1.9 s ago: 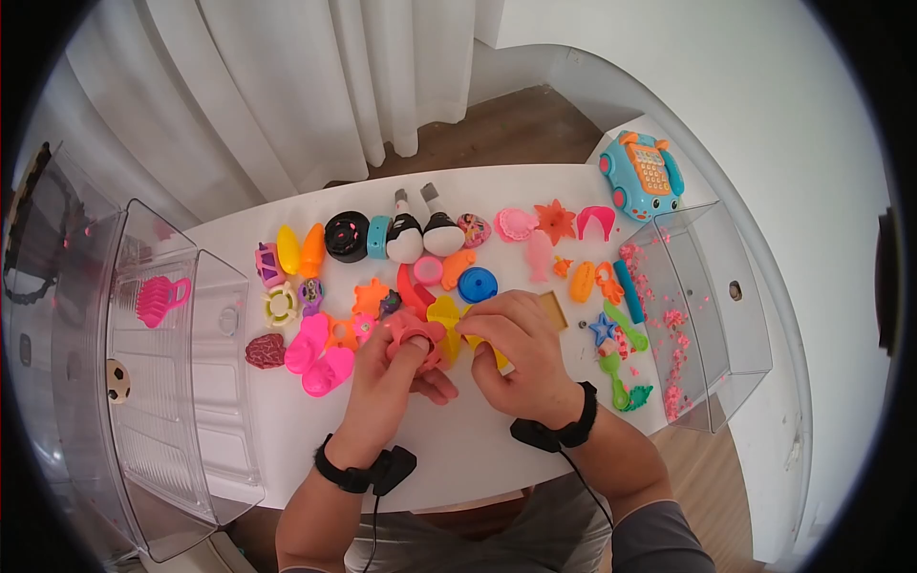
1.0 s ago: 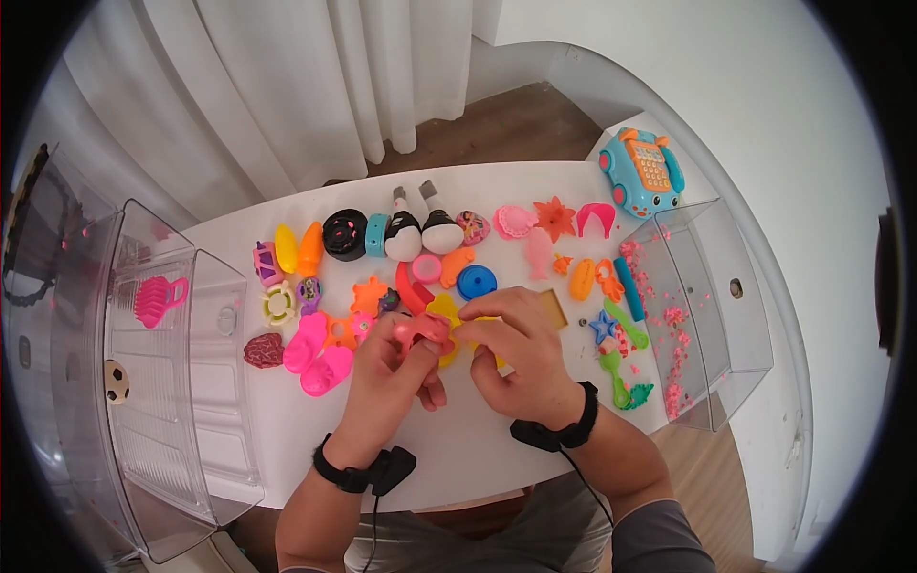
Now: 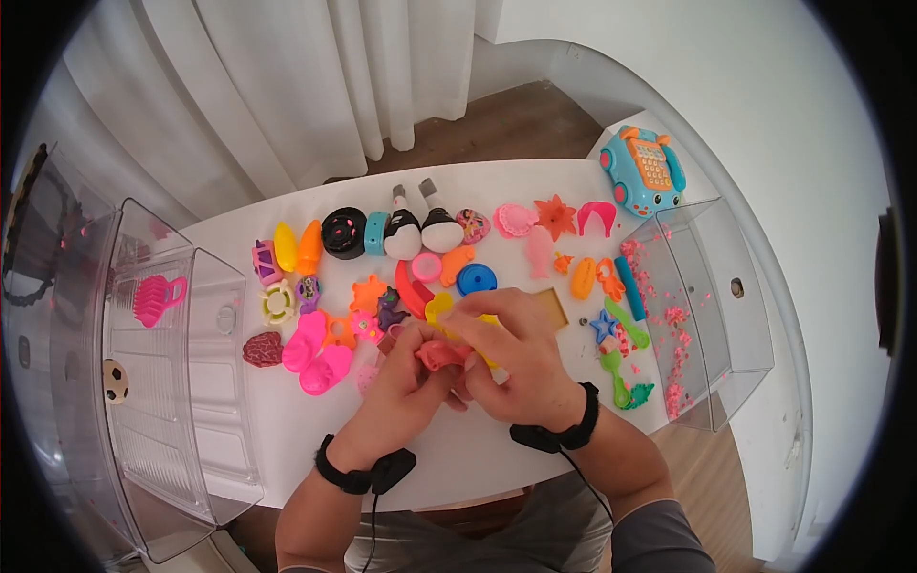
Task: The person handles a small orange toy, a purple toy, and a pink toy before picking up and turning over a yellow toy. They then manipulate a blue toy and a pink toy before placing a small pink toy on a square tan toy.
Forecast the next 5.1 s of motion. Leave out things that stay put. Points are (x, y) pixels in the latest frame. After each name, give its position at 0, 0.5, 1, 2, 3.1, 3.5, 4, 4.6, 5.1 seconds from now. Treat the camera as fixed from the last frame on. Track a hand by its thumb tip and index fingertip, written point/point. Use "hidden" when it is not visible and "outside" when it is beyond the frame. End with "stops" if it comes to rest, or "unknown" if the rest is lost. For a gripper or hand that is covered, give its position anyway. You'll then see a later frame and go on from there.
coral flower-shaped toy cup: (441, 354) (445, 357) (433, 341) (542, 253) (512, 259) stops
round blue toy lid: (477, 281) (477, 281) (477, 281) (477, 281) (477, 281) (479, 269) (445, 338) (402, 332) (393, 329)
left hand: (451, 365)/(452, 337) (455, 373)/(453, 355) (446, 357)/(449, 338) (432, 335)/(440, 336) (424, 336)/(430, 333) (425, 338)/(429, 331) (436, 341)/(435, 316) (397, 321)/(402, 322) (391, 319)/(399, 317)
right hand: (480, 354)/(455, 324) (463, 358)/(464, 328) (469, 347)/(475, 337) (530, 284)/(548, 233) (470, 333)/(470, 303) (478, 328)/(469, 287) (478, 390)/(446, 316) (502, 353)/(487, 295) (492, 348)/(494, 278)

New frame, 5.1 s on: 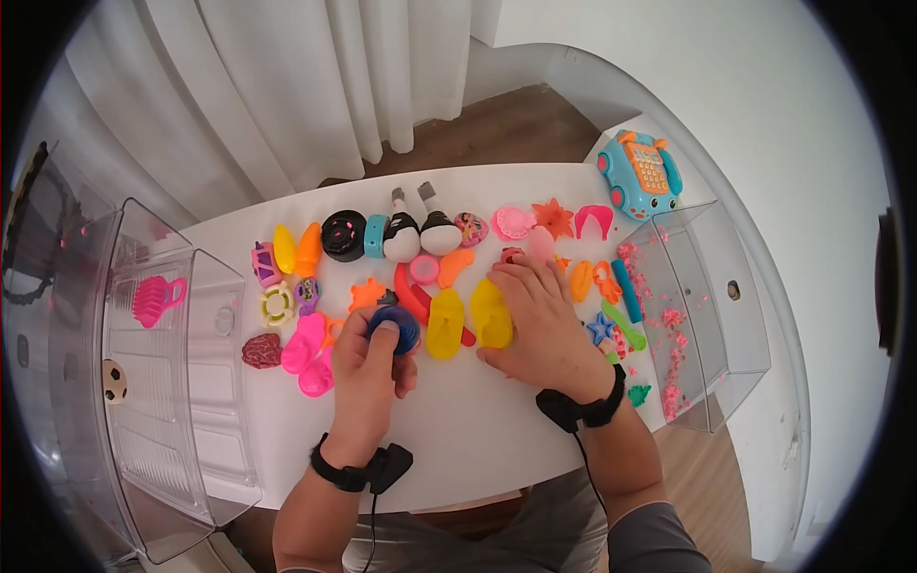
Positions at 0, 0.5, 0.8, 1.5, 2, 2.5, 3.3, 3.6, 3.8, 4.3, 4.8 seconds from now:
round blue toy lid: (393, 331) (412, 314) (404, 307) (403, 310) (405, 319) (400, 327) (406, 323) (405, 326) (400, 327) (400, 327) (410, 326)
yellow toy slipper: (444, 324) (444, 324) (444, 324) (444, 324) (444, 324) (444, 324) (483, 331) (491, 340) (497, 345) (510, 360) (524, 376)
yellow toy slipper: (490, 314) (480, 303) (487, 309) (474, 321) (476, 308) (477, 297) (493, 293) (493, 288) stops
red toy knife: (466, 337) (466, 337) (466, 337) (466, 337) (466, 337) (466, 337) (450, 309) (460, 317) (464, 316) stops
left hand: (390, 321)/(398, 319) (398, 325)/(409, 308) (394, 322)/(402, 301) (389, 324)/(384, 305) (416, 339)/(422, 335) (375, 320)/(388, 314) (376, 320)/(390, 316) (378, 319)/(392, 316) (363, 316)/(374, 308) (407, 352)/(383, 312) (415, 354)/(406, 333)
right hand: (490, 350)/(492, 281) (490, 337)/(488, 282) (497, 334)/(479, 297) (478, 357)/(472, 298) (485, 341)/(486, 316) (478, 345)/(474, 311) (483, 331)/(487, 313) (497, 325)/(502, 314) stops

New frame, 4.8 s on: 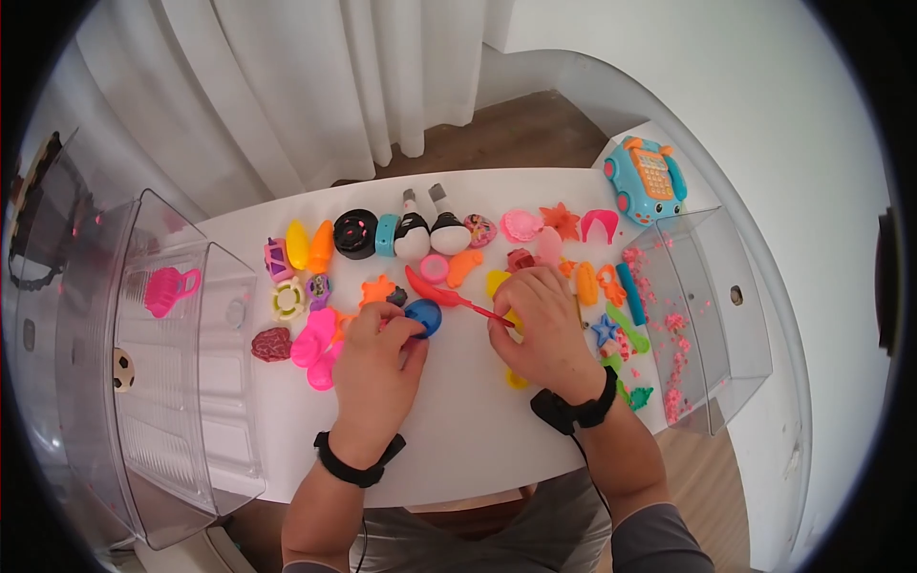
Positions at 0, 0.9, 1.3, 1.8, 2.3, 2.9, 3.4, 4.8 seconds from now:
round blue toy lid: (421, 318) (449, 348) (453, 329) stops
red toy knife: (476, 308) (486, 311) (485, 314) (482, 349) (486, 341) (483, 331) (488, 314) (463, 308)
small light pink toy with white tip: hidden hidden hidden (415, 332) (422, 346) (429, 352) (428, 339) (471, 337)
left hand: (423, 350)/(415, 329) (439, 358)/(431, 329) (432, 353)/(420, 323) (413, 364)/(413, 316) (420, 362)/(412, 330) (432, 366)/(420, 338) (435, 355)/(418, 328) (390, 327)/(389, 322)
right hand: (503, 320)/(509, 312) (508, 318)/(517, 312) (507, 320)/(515, 315) (509, 350)/(519, 340) (513, 344)/(520, 335) (512, 336)/(518, 328) (513, 319)/(518, 311) (477, 349)/(489, 332)

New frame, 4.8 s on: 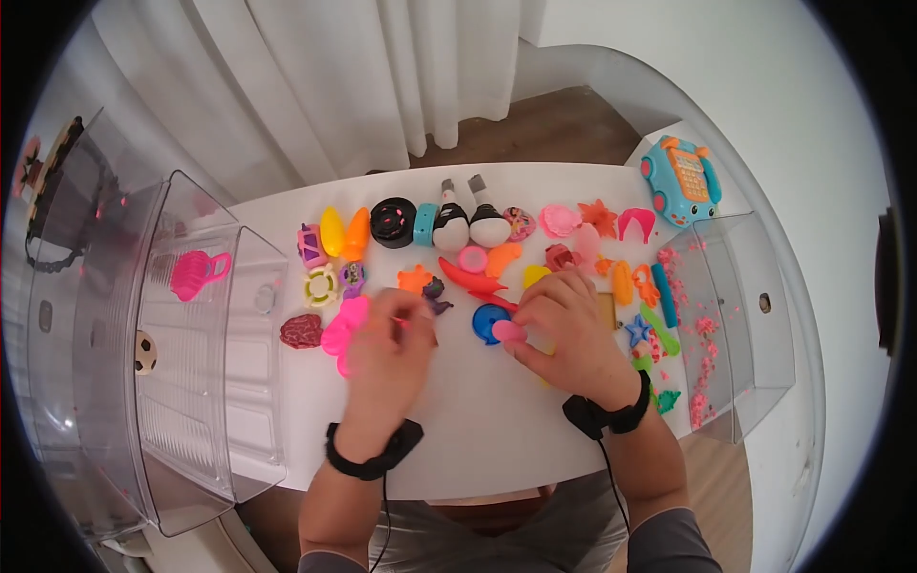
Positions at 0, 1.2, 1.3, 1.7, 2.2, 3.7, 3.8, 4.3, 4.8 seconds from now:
small light pink toy with white tip: (509, 331) (520, 338) (521, 339) (519, 341) (520, 342) (517, 308) (517, 309) (506, 333) (508, 328)
hot pink toy slipper: (345, 364) (345, 364) (345, 364) (373, 373) (381, 365) (461, 332) (465, 331) hidden hidden
left hand: (428, 318)/(426, 313) (382, 363)/(352, 319) (376, 369)/(345, 332) (376, 377)/(357, 359) (386, 369)/(356, 337) (450, 327)/(446, 296) (449, 320)/(444, 292) (490, 306)/(505, 313) (504, 327)/(502, 321)
right hand: (514, 344)/(528, 327) (530, 345)/(538, 326) (531, 346)/(537, 327) (529, 347)/(535, 330) (530, 345)/(538, 329) (524, 326)/(538, 309) (525, 327)/(539, 308) (510, 349)/(527, 329) (522, 335)/(517, 347)

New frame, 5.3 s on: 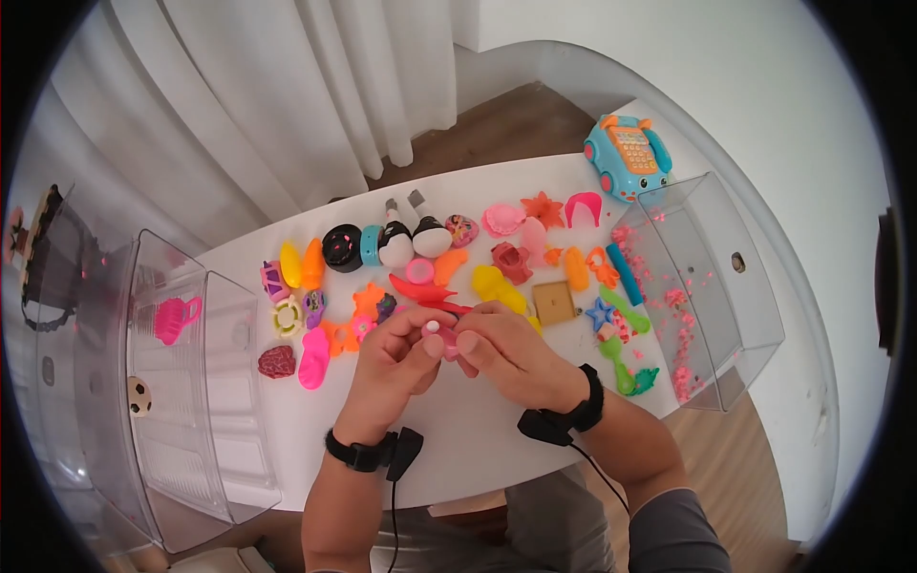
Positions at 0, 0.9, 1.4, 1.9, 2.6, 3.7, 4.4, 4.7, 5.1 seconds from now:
small light pink toy with white tip: (443, 338) (391, 313) (433, 324) (458, 334) (451, 338) (451, 339) (437, 334) (416, 320) (430, 331)
left hand: (434, 331)/(444, 319) (370, 299)/(410, 285) (417, 315)/(442, 298) (459, 345)/(457, 311) (433, 319)/(455, 319) (443, 334)/(455, 332) (446, 336)/(448, 334) (433, 321)/(439, 323) (444, 332)/(444, 328)
right hand: (458, 350)/(460, 351) (481, 321)/(481, 309) (455, 358)/(450, 336) (455, 347)/(461, 326) (472, 361)/(473, 345) (455, 333)/(467, 333) (478, 347)/(437, 323) (479, 344)/(444, 324) (484, 336)/(453, 320)

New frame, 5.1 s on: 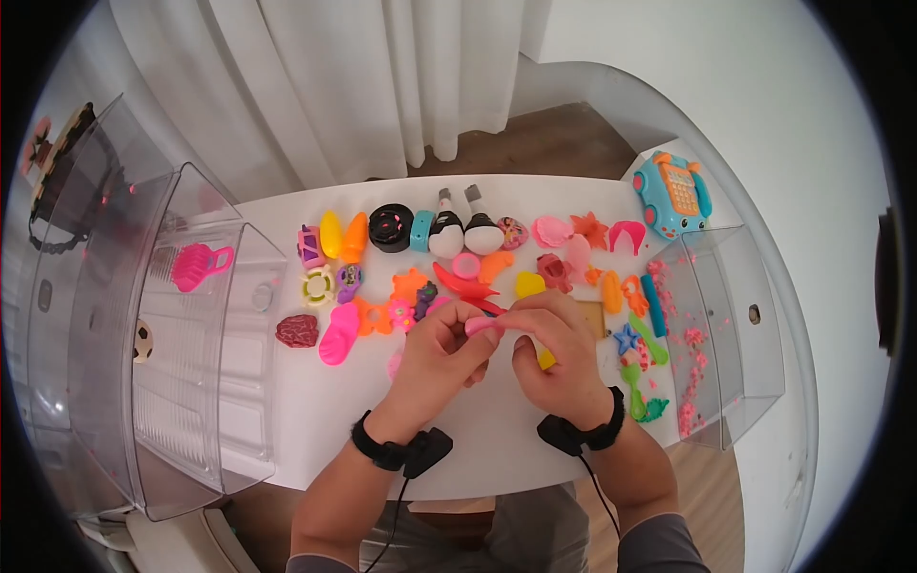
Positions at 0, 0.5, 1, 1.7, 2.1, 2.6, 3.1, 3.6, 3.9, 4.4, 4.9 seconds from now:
small light pink toy with white tip: (480, 327) (492, 328) (484, 322) (489, 328) (473, 320) (476, 325) (477, 328) (484, 339) (505, 332) (523, 307) (518, 300)
left hand: (494, 330)/(493, 326) (500, 337)/(495, 329) (492, 329)/(492, 321) (502, 335)/(495, 332) (488, 323)/(486, 318) (494, 331)/(490, 319) (498, 337)/(485, 327) (500, 340)/(491, 332) (490, 334)/(479, 325) (397, 329)/(375, 302) (409, 338)/(390, 297)
right hand: (530, 340)/(508, 320) (533, 341)/(512, 316) (534, 339)/(513, 309) (535, 338)/(515, 313) (527, 345)/(506, 331) (531, 341)/(510, 322) (532, 341)/(509, 319) (503, 359)/(487, 311) (504, 348)/(503, 318) (525, 322)/(530, 299) (522, 322)/(527, 296)

